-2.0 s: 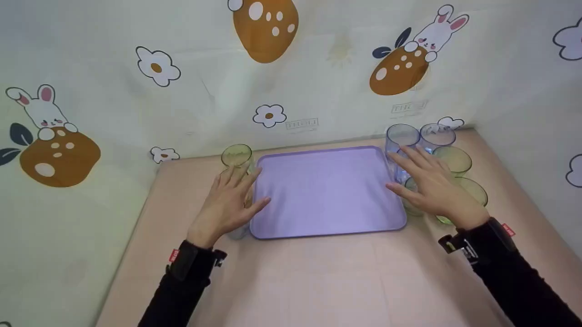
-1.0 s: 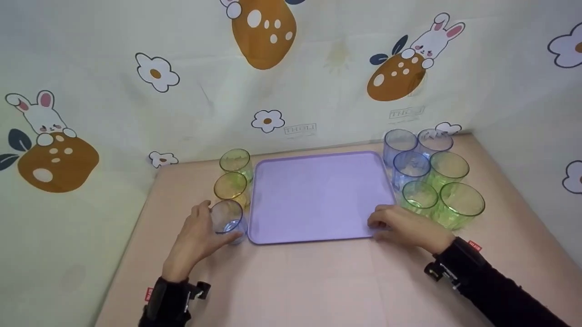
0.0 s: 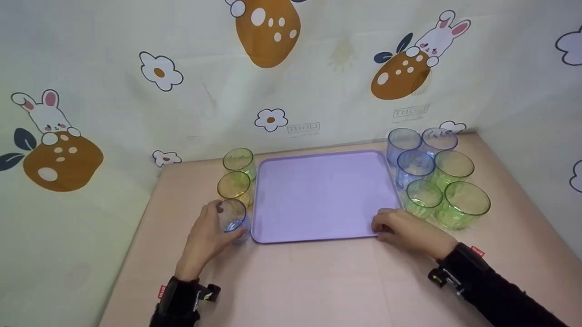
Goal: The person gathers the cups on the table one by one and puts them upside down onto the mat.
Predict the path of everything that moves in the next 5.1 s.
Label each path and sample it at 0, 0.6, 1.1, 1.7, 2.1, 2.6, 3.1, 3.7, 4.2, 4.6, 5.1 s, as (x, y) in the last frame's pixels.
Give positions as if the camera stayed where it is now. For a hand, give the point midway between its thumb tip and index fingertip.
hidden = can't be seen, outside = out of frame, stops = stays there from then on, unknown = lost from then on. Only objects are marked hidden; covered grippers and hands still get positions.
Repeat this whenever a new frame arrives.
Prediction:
small blue translucent cup: (234, 221) (233, 218) (235, 206) (257, 193) (278, 192) (304, 193) (316, 196) (324, 197) (333, 188) (350, 176) (360, 168)
left hand: (229, 218) (230, 216) (233, 205) (252, 192) (267, 190) (287, 192) (300, 196) (310, 197) (321, 219) (312, 236) (309, 243)
right hand: (372, 238) (372, 238) (372, 238) (368, 234) (358, 225) (343, 207) (336, 200) (338, 197) (346, 188) (358, 174) (363, 163)

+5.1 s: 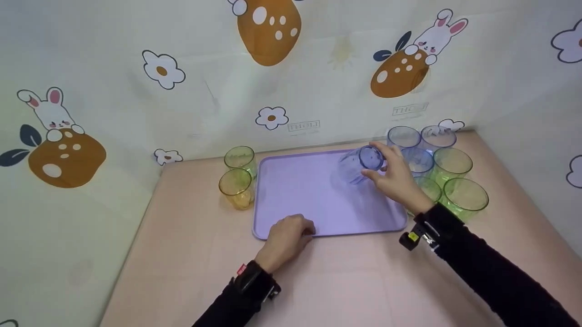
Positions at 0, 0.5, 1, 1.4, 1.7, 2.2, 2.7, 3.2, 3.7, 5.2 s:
small blue translucent cup: (360, 164) (364, 160) (367, 158) (368, 156) stops
left hand: (310, 239) (309, 238) (309, 238) (308, 238) (308, 238) (308, 238) (308, 239) (308, 239) (308, 239) (291, 231)
right hand: (363, 160) (366, 152) (364, 151) (367, 150) (368, 148) (367, 147) (363, 143) (362, 188) (374, 234) (377, 236)

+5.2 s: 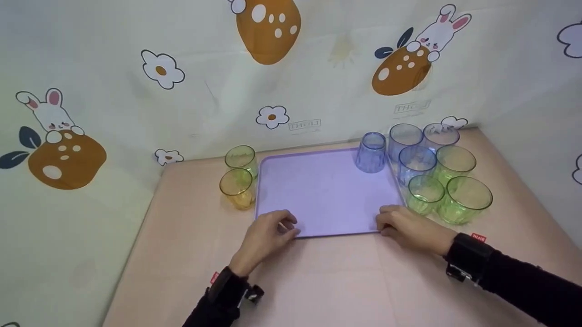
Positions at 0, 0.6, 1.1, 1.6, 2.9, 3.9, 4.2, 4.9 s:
small yellow translucent cup: (238, 188) (238, 188) (238, 188) (238, 188) (240, 178) (272, 158) (281, 158) (306, 155)
left hand: (292, 231) (233, 224) (234, 201) (238, 198) (235, 190) (261, 167) (271, 166) (295, 149)

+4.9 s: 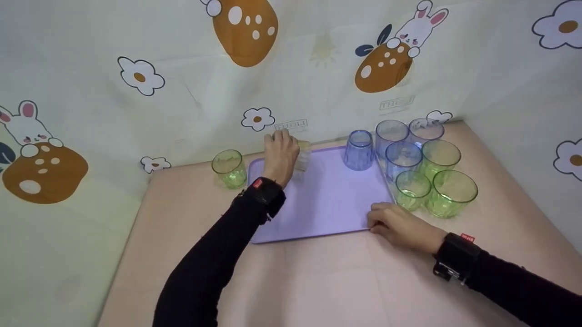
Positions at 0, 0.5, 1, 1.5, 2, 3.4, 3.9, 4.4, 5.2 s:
small yellow translucent cup: (293, 156) (309, 156) (315, 154) (319, 152) (325, 151) stops
left hand: (282, 150) (303, 148) (315, 154) (314, 157) (320, 156) (265, 149) (216, 165) (227, 179) (230, 178)

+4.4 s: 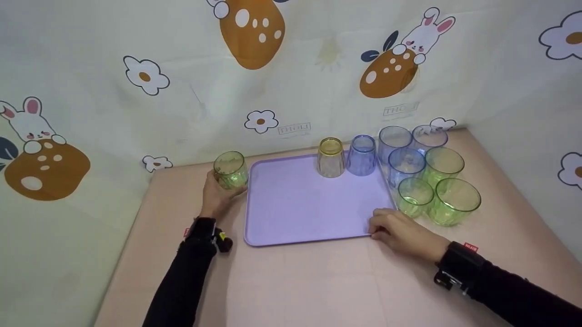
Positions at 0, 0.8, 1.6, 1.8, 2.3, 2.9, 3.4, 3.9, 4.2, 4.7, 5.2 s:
small green translucent cup: (231, 170) (231, 170) (228, 167) (228, 163) (232, 158) (249, 151) (265, 154) (285, 156) (290, 155) (292, 156) (296, 156)
left hand: (228, 181) (232, 180) (225, 175) (223, 172) (224, 165) (235, 156) (252, 150) (279, 151) (289, 153) (292, 158) (300, 158)

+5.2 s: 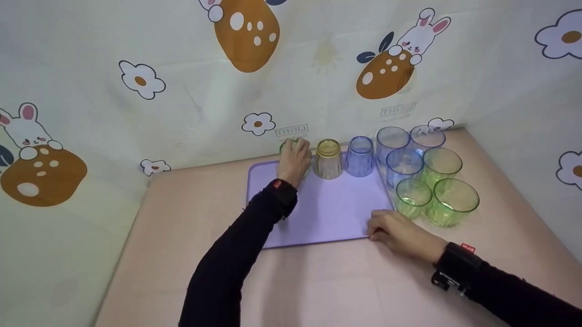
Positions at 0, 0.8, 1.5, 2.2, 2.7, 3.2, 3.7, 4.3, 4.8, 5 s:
left hand: (298, 160) (303, 162) (289, 175) (283, 220) (286, 245) stops
right hand: (367, 240) (367, 240) (368, 240) (367, 241) (367, 240) (367, 240) (366, 240) (394, 212) (444, 189) (456, 193)

